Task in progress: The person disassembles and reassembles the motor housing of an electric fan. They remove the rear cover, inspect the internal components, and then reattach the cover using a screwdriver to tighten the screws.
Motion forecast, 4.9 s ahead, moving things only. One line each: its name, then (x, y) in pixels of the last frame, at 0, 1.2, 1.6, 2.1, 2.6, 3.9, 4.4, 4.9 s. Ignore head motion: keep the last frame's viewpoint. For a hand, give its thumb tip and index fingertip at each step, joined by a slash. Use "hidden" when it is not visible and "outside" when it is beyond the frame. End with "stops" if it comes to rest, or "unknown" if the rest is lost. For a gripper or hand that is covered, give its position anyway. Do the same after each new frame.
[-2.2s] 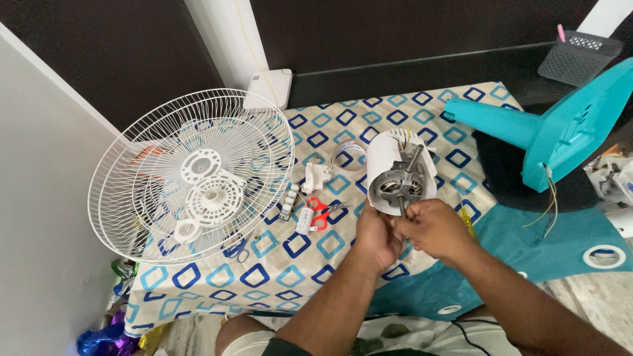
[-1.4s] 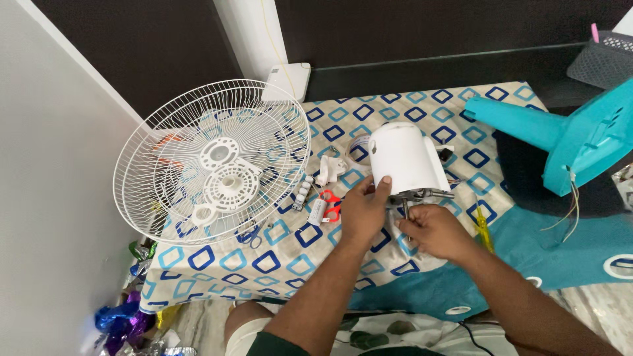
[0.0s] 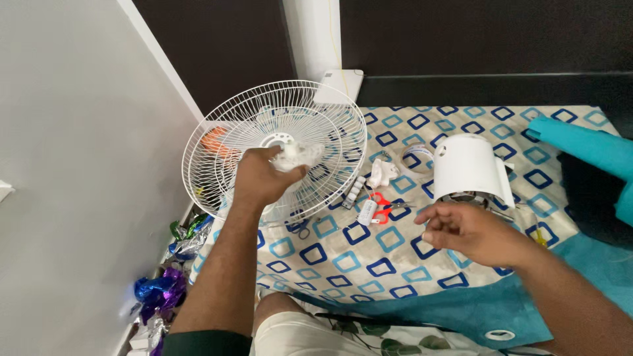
round white vented motor cover: (295, 156) (468, 263) (459, 249) (464, 220) (470, 202) (468, 187) (483, 176) (480, 171)
left hand: (307, 174)/(279, 151) (438, 220)/(444, 190) (424, 245)/(425, 188) (442, 235)/(430, 173) (460, 215)/(463, 161) (464, 199)/(442, 195) (472, 159)/(464, 132) (463, 156)/(448, 139)
right hand: (422, 238)/(415, 226) (484, 278)/(487, 271) (476, 261)/(476, 253) (482, 232)/(497, 224) (479, 217)/(492, 197) (491, 185)/(507, 163) (501, 168)/(501, 148) (507, 159)/(506, 143)

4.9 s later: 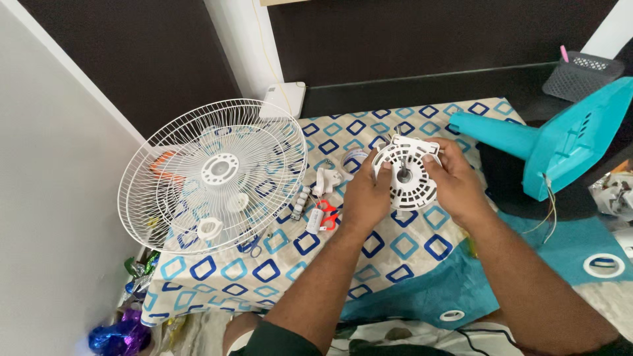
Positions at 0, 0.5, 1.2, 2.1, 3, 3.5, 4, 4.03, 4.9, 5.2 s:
round white vented motor cover: (407, 174) (414, 171) (415, 164) (411, 171) (409, 170) (408, 176) stops
left hand: (388, 162)/(375, 148) (385, 165)/(378, 146) (378, 160)/(384, 137) (376, 162)/(388, 141) (383, 170)/(386, 147) (377, 165)/(385, 148) (381, 165)/(387, 138) (381, 165)/(387, 138) (380, 163)/(386, 138) (379, 162)/(393, 142)
right hand: (427, 160)/(426, 145) (437, 161)/(441, 145) (446, 152)/(432, 134) (453, 149)/(431, 134) (422, 168)/(425, 136) (422, 165)/(412, 171) (431, 162)/(421, 177) (428, 164)/(421, 178) (455, 153)/(429, 146) (435, 158)/(428, 150)

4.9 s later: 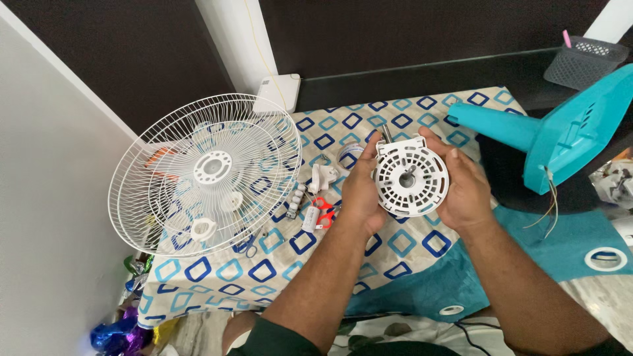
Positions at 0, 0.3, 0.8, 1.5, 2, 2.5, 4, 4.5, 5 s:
round white vented motor cover: (410, 178) (409, 177) (407, 176) (409, 173) (411, 172) (421, 160) (426, 149) (432, 147) (410, 146)
left hand: (375, 162)/(382, 134) (375, 161)/(389, 138) (376, 156)/(392, 141) (379, 153)/(390, 137) (385, 157)/(388, 140) (433, 206)/(388, 141) (430, 211)/(384, 134) (430, 206)/(377, 133) (429, 202)/(376, 132)
right hand: (454, 150)/(426, 143) (433, 154)/(426, 146) (426, 158)/(418, 132) (428, 156)/(421, 133) (433, 156)/(426, 134) (447, 150)/(447, 137) (454, 131)/(447, 130) (436, 151)/(448, 144) (408, 181)/(422, 142)

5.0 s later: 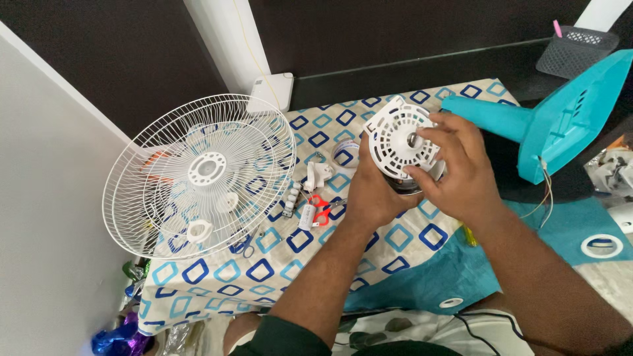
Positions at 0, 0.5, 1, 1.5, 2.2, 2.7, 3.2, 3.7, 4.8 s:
fan motor in white housing: (404, 167) (404, 166) (408, 167) (412, 170) (418, 168) (414, 169) (417, 180) (418, 175) (415, 171)
round white vented motor cover: (405, 139) (408, 147) (414, 145) (415, 158) (423, 157) (417, 157) (420, 154) (420, 149) (420, 134)
left hand: (427, 194)/(371, 126) (424, 196)/(361, 131) (431, 197)/(375, 134) (427, 206)/(378, 130) (394, 161)/(388, 130) (389, 163)/(374, 126) (394, 162)/(395, 132) (433, 187)/(400, 140) (430, 174)/(394, 117)
right hand: (405, 174)/(418, 134) (400, 190)/(420, 142) (421, 159)/(441, 123) (440, 134)/(438, 131) (434, 149)/(435, 116) (434, 154)/(444, 117) (443, 149)/(437, 123) (457, 156)/(439, 130) (437, 167)/(438, 135)

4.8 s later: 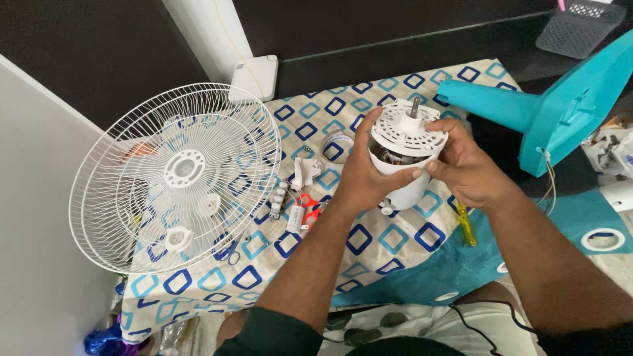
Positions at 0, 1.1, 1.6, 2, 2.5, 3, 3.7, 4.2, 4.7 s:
fan motor in white housing: (404, 170) (405, 174) (406, 177) (403, 181) (401, 182) (400, 183) stops
round white vented motor cover: (408, 130) (417, 143) (411, 148) (410, 148) (409, 154) (408, 155) (407, 168) (404, 170) (405, 184)
left hand: (419, 174)/(379, 111) (423, 184)/(388, 130) (424, 188)/(385, 135) (388, 156)/(390, 127) (376, 142)/(385, 128) (382, 135)/(396, 124) (384, 137)/(395, 135) (379, 138)/(388, 134) (383, 152)/(388, 140)
right hand: (428, 164)/(428, 129) (436, 178)/(433, 128) (426, 166)/(427, 136) (423, 167)/(424, 132) (423, 174)/(423, 128) (426, 172)/(434, 124) (436, 162)/(427, 134) (415, 178)/(438, 123) (421, 162)/(413, 143)

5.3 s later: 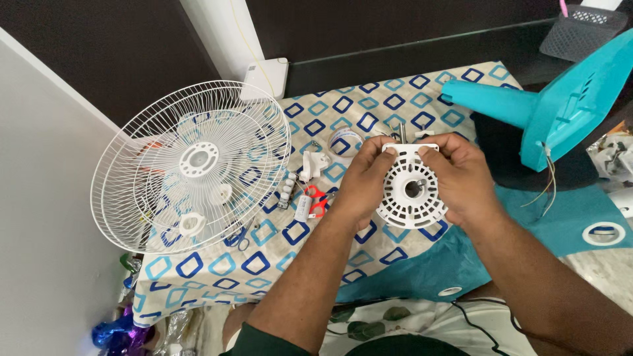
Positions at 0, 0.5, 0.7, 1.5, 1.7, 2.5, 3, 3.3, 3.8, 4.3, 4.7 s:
round white vented motor cover: (410, 188) (410, 193) (411, 194) (409, 201) (408, 201) (422, 201) stops
left hand: (391, 150)/(399, 146) (387, 153)/(402, 146) (383, 160)/(406, 149) (392, 166)/(398, 161) (390, 168)/(395, 149) (420, 180)/(413, 147) (419, 188)/(410, 155) (413, 173)/(410, 151) (401, 155)/(410, 159) (398, 150)/(410, 156) (394, 151)/(408, 157)
right hand: (420, 150)/(417, 149) (424, 154)/(418, 146) (426, 157)/(416, 147) (414, 162)/(411, 163) (413, 162)/(411, 160) (407, 165)/(401, 170) (410, 165)/(412, 175) (406, 164)/(410, 175) (415, 161)/(418, 160) (408, 161)/(410, 172) (406, 162)/(417, 178)

